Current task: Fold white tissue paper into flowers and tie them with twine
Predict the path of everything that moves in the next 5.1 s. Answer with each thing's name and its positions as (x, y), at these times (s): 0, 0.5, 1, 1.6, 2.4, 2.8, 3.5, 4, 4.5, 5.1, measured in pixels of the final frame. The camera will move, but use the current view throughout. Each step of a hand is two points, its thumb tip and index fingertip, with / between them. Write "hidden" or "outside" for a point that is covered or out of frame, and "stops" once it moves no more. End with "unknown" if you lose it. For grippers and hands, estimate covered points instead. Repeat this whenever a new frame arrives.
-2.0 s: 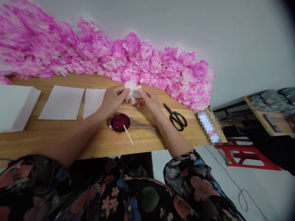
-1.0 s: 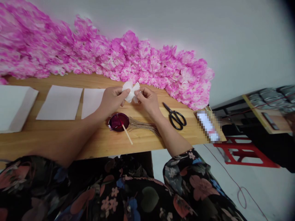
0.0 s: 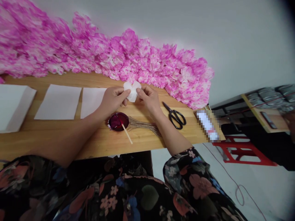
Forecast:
white tissue paper flower: (132, 90) (134, 92) (135, 93) (131, 89) (134, 94) (131, 93) (137, 86) (133, 93) (135, 96) (133, 98)
left hand: (131, 90)/(126, 102) (133, 94)/(127, 105) (133, 95)/(128, 104) (129, 87)/(128, 97) (129, 89)/(125, 95) (124, 87)/(122, 92) (124, 84)/(124, 85) (134, 97)/(132, 93) (133, 101)/(131, 96) (131, 101)/(134, 92)

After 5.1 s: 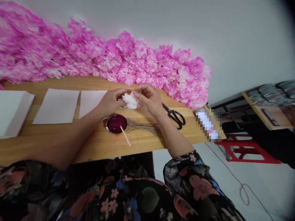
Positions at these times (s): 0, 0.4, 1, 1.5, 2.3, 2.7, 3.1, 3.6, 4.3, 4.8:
white tissue paper flower: (130, 100) (130, 90) (132, 96) (131, 99) (125, 87) (123, 89) (124, 89) (124, 90) (125, 92) (127, 92)
left hand: (129, 103)/(132, 94) (129, 97)/(126, 88) (124, 98)/(125, 94) (123, 100)/(130, 90) (127, 94)/(125, 88) (125, 96)/(125, 90) (128, 94)/(127, 90) (128, 95)/(128, 91) (131, 98)/(130, 99) (127, 97)/(129, 96)
right hand: (134, 90)/(135, 89) (146, 81)/(139, 82) (141, 85)/(138, 87) (131, 95)/(130, 95) (137, 90)/(134, 81) (137, 92)/(133, 88) (136, 93)/(134, 84) (131, 95)/(131, 83) (129, 95)/(130, 94) (128, 96)/(129, 97)

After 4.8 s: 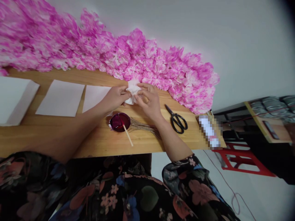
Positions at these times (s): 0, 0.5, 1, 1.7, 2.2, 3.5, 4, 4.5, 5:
white tissue paper flower: (133, 91) (133, 91) (133, 93) (131, 90) (131, 91) (131, 91) (132, 93) (134, 95) (135, 96)
right hand: (134, 95)/(134, 96) (140, 93)/(138, 89) (134, 95)/(133, 96) (141, 92)/(138, 91) (135, 94)/(135, 94) (136, 96)/(133, 92) (135, 97)/(135, 98) (138, 95)/(137, 92) (135, 97)/(134, 97)

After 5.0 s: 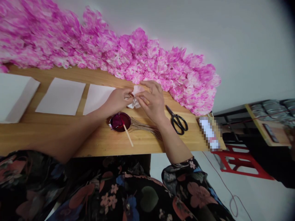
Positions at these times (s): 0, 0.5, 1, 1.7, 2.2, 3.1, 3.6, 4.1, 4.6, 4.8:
white tissue paper flower: (136, 96) (134, 91) (134, 91) (134, 89) (132, 87) (134, 87) (131, 85) (132, 86) (132, 86) (130, 84)
left hand: (136, 99)/(137, 99) (135, 94)/(136, 92) (138, 96)/(137, 91) (135, 96)/(135, 93) (134, 91)/(134, 84) (132, 94)/(134, 91) (130, 91)/(132, 83) (132, 93)/(133, 85) (131, 94)/(133, 87) (130, 91)/(130, 83)
right hand: (136, 96)/(135, 97) (140, 96)/(139, 96) (141, 93)/(138, 91) (135, 96)/(134, 97) (146, 91)/(142, 88) (133, 96)/(133, 96) (143, 91)/(142, 89) (139, 92)/(139, 91) (134, 95)/(133, 96) (144, 91)/(142, 91)

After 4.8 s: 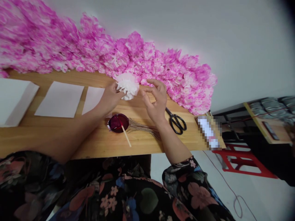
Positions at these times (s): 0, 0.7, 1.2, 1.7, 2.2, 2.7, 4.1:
white tissue paper flower: (127, 86) (128, 87) (129, 87) (130, 90) (134, 92) (133, 92) (132, 90)
left hand: (127, 93)/(128, 85) (129, 93)/(129, 86) (131, 95)/(131, 88) (128, 97)/(131, 90) (135, 98)/(132, 95) (132, 96)/(132, 93) (132, 95)/(129, 93)
right hand: (141, 92)/(139, 92) (134, 94)/(134, 95) (130, 98)/(128, 100) (139, 92)/(137, 94) (139, 93)/(137, 94) (134, 98)/(132, 99) (134, 97)/(133, 99)

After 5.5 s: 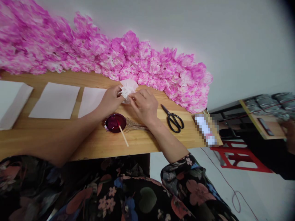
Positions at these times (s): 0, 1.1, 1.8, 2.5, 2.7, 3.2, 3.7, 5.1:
left hand: (127, 97)/(130, 92) (127, 94)/(126, 88) (128, 93)/(125, 87) (126, 95)/(126, 90) (129, 97)/(128, 93) (127, 97)/(127, 94) (127, 98)/(127, 95) (129, 94)/(127, 91)
right hand: (130, 96)/(129, 99) (130, 96)/(130, 98) (134, 92)/(133, 90) (136, 91)/(134, 88) (135, 92)/(131, 88) (135, 93)/(132, 91) (125, 99)/(124, 101) (145, 89)/(140, 83)

